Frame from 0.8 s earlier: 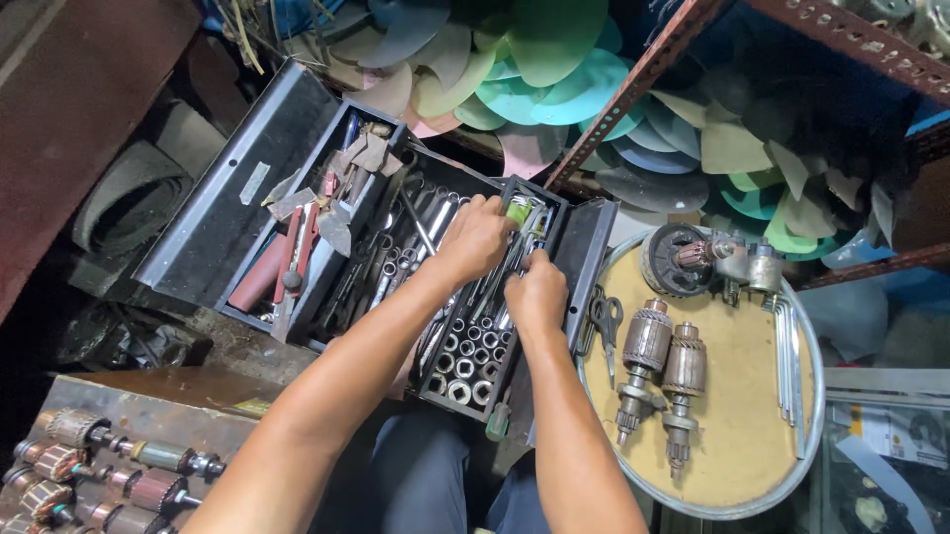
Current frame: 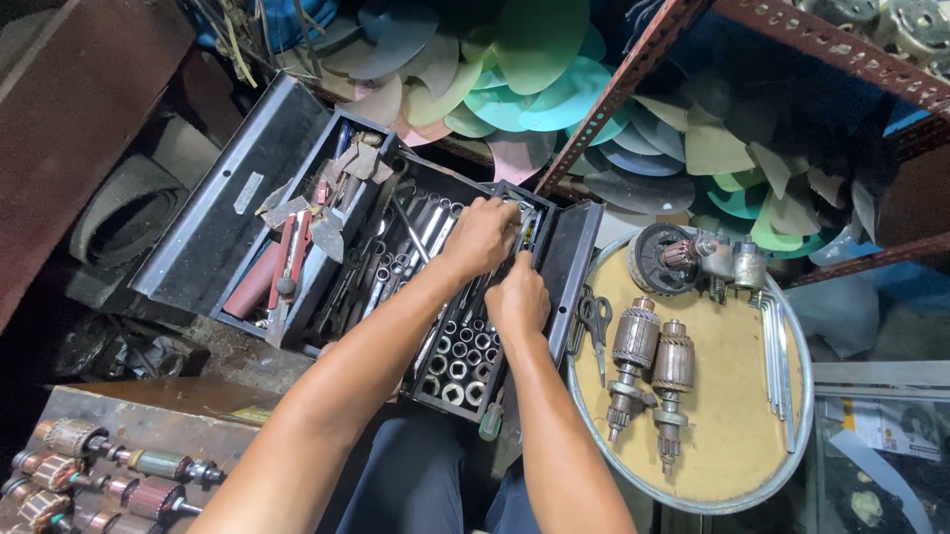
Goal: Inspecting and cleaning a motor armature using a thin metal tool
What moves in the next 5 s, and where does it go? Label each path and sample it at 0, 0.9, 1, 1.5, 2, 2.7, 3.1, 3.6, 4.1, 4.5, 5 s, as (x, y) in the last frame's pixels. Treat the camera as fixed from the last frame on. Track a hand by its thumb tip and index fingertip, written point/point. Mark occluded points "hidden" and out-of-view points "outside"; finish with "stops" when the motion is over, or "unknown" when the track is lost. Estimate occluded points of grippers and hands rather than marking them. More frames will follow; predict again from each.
thin L-shaped metal hex key: hidden (567, 494) outside outside outside outside outside outside (783, 415) (776, 376) (782, 363)
left hand: (516, 231)/(513, 229) (502, 463)/(510, 426) (522, 515)/(523, 472) outside outside outside outside (735, 491)/(739, 483) (732, 361)/(728, 355) (740, 357)/(732, 344) (746, 356)/(732, 338)
right hand: (506, 285)/(514, 268) (621, 470)/(620, 452) (638, 508)/(637, 491) outside outside outside outside outside (759, 445)/(761, 437) (765, 411)/(760, 395) (763, 401)/(771, 389)

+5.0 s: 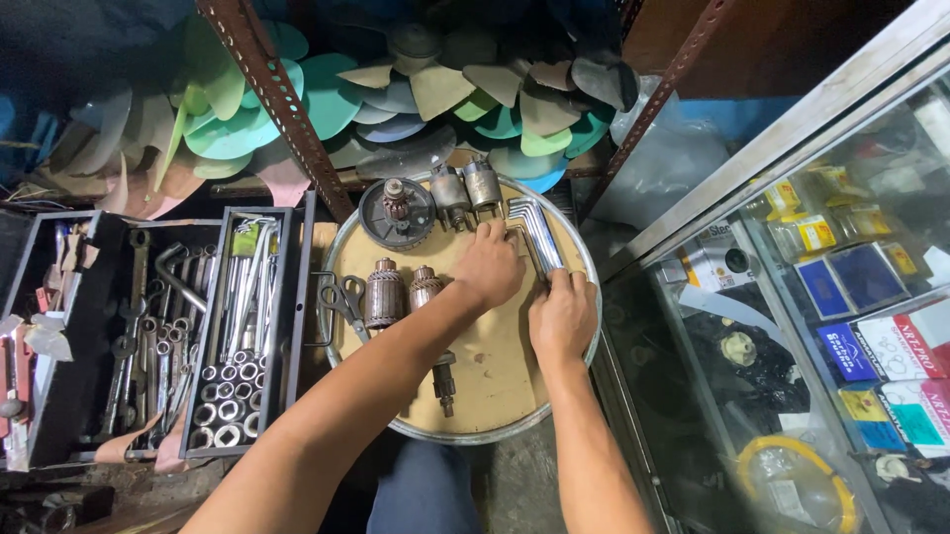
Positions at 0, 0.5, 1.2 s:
thin L-shaped metal hex key: (533, 255) (534, 252) (511, 276)
left hand: (518, 262)/(508, 250) (528, 257)/(512, 235) (468, 333)/(469, 300)
right hand: (545, 297)/(548, 282) (544, 285)/(547, 272) (489, 341)/(486, 317)

